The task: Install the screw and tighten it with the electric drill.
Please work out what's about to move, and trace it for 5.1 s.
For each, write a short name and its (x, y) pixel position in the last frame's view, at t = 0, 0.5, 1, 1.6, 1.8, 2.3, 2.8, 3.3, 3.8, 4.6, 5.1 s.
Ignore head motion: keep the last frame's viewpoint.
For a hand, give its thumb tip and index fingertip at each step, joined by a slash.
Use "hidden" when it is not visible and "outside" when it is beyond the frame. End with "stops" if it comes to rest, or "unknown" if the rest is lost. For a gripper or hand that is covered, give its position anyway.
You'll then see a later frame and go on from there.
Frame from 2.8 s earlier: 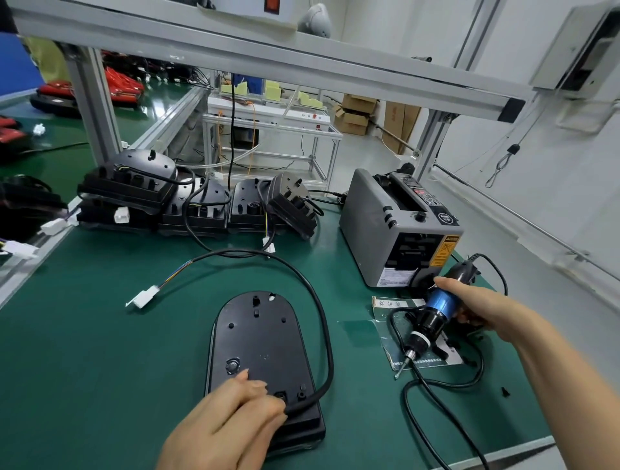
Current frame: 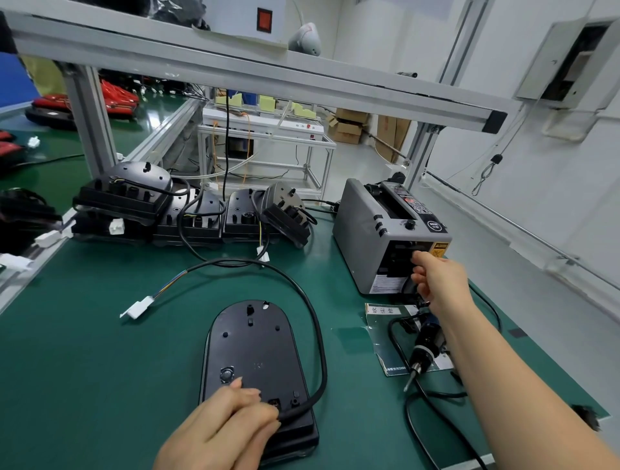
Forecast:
small piece of tape: hidden hidden (378, 269) (239, 372) (244, 371) (228, 373) stops
right hand: (412, 254)/(415, 260) (412, 254)/(416, 260) (381, 266)/(382, 270) (237, 364)/(248, 370) (236, 368)/(247, 371) (226, 369)/(234, 375) (225, 361)/(232, 368) (226, 360)/(232, 366) (226, 361)/(230, 368) (238, 348)/(232, 344) (287, 344)/(277, 322)

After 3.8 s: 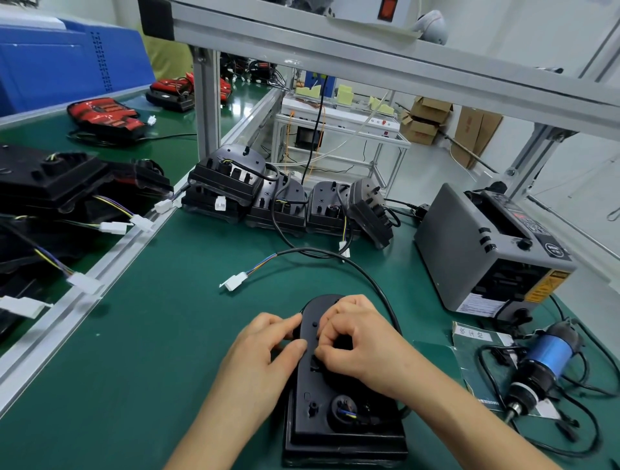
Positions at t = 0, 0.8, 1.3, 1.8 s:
left hand: (303, 335)/(305, 305) (280, 373)/(315, 364) (262, 389)/(315, 357) (275, 264)/(266, 243)
right hand: (316, 351)/(324, 359) (328, 341)/(324, 336) (376, 348)/(364, 322) (402, 359)/(408, 335)

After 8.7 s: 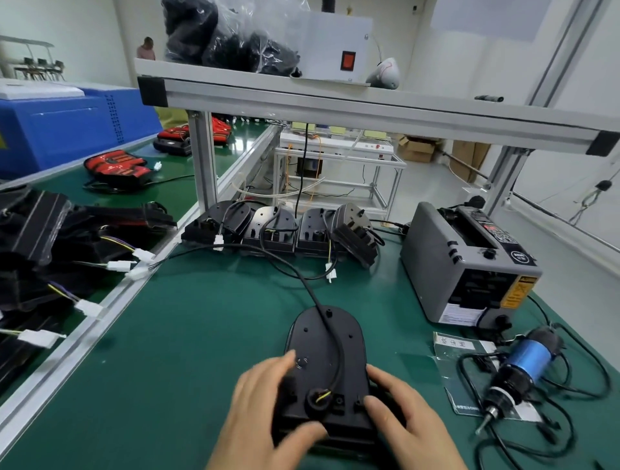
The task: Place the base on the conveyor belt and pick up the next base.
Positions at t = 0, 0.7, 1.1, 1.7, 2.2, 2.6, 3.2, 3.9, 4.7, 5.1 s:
left hand: (323, 437)/(309, 360) (328, 424)/(332, 377) (326, 428)/(332, 397) (348, 414)/(349, 410) (349, 417)/(351, 410) (349, 416)/(350, 410) (347, 416)/(348, 407) (341, 369)/(346, 353) (341, 359)/(346, 356) (346, 359)/(349, 364)
right hand: (359, 404)/(359, 368) (368, 393)/(359, 360) (343, 378)/(331, 373) (356, 405)/(352, 392) (478, 355)/(480, 345) (487, 352)/(485, 352) (477, 355)/(478, 355) (358, 360)/(362, 358) (343, 357)/(344, 351) (347, 365)/(350, 368)

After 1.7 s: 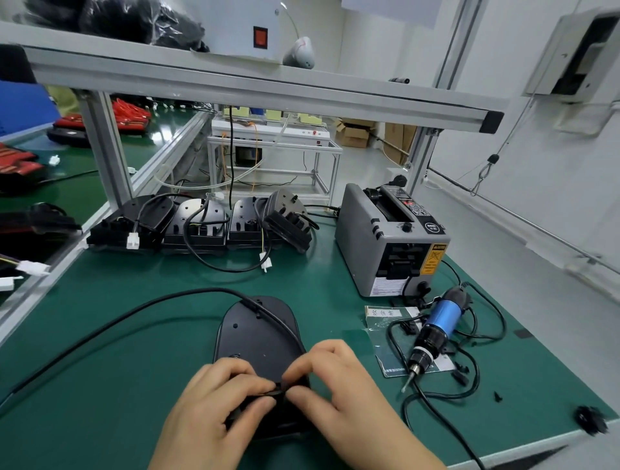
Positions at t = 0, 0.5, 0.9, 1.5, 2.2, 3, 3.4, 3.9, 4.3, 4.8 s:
small black cable clamp: hidden hidden hidden hidden hidden (274, 342) (270, 347) (277, 392) (272, 390) (275, 385)
left hand: (275, 402)/(279, 397) (276, 405)/(278, 397) (276, 404)/(278, 397) (274, 404)/(276, 395) (267, 359)/(274, 341) (269, 348)/(271, 344) (267, 348)/(270, 353) (268, 410)/(270, 391) (265, 397)/(266, 392) (266, 398)/(267, 398)
right hand: (285, 391)/(281, 379) (403, 321)/(405, 311) (411, 317)/(411, 317) (403, 321)/(405, 320) (287, 346)/(292, 343) (271, 346)/(271, 340) (269, 353)/(274, 356) (281, 395)/(286, 378) (261, 396)/(284, 392) (271, 389)/(279, 367)

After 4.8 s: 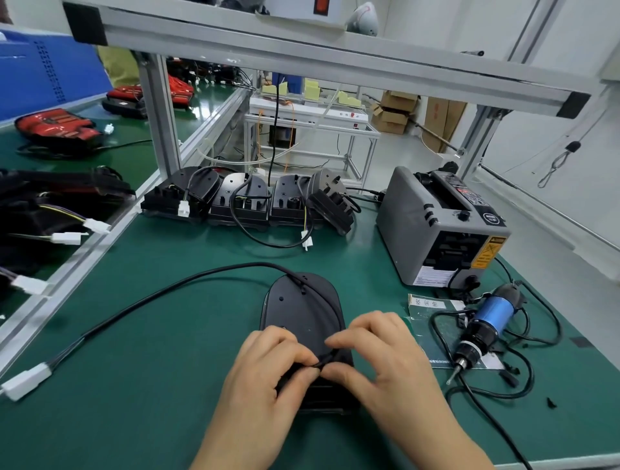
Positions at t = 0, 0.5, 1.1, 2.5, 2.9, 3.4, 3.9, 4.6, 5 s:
left hand: (315, 371)/(316, 371) (319, 367)/(317, 369) (344, 370)/(336, 359) (317, 359)/(315, 346) (318, 366)/(319, 350) (324, 369)/(322, 365) (327, 375)/(323, 372) (335, 372)/(335, 364) (326, 367)/(329, 380)
right hand: (322, 362)/(328, 343) (331, 355)/(329, 347) (334, 364)/(337, 361) (322, 356)/(328, 359) (327, 356)/(322, 338) (329, 365)/(330, 364) (327, 365)/(341, 363) (319, 367)/(337, 362) (331, 362)/(334, 360)

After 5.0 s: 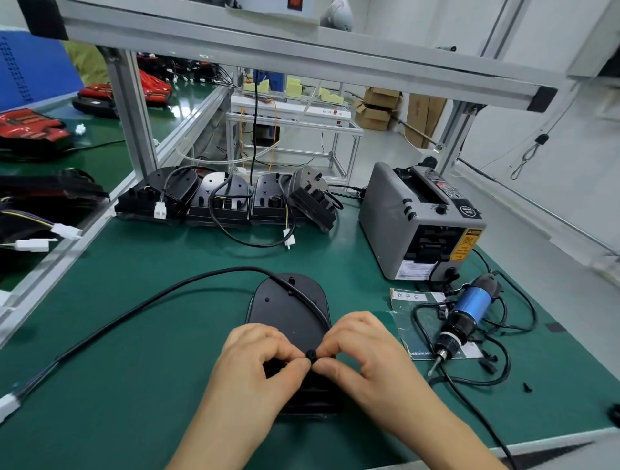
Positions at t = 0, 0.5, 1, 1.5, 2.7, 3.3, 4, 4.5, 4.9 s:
small black cable clamp: (311, 357) (311, 358) (311, 358) (311, 358) (306, 361) (306, 370) stops
small screw: hidden hidden hidden (326, 337) (308, 357) (316, 366) (306, 365) (307, 364) hidden
left hand: (308, 366)/(310, 379) (308, 366)/(308, 381) (309, 366)/(308, 380) (308, 364)/(308, 379) (308, 363)/(312, 369) (307, 384)/(301, 364) (304, 385)/(298, 368) (306, 383)/(299, 368) (296, 377)/(299, 372)
right hand: (312, 360)/(316, 358) (425, 285)/(421, 287) (449, 290)/(443, 287) (322, 341)/(328, 343) (308, 359)/(312, 366) (309, 365)/(317, 367) (298, 362)/(312, 364) (298, 360)/(310, 361) (301, 358)/(311, 360)

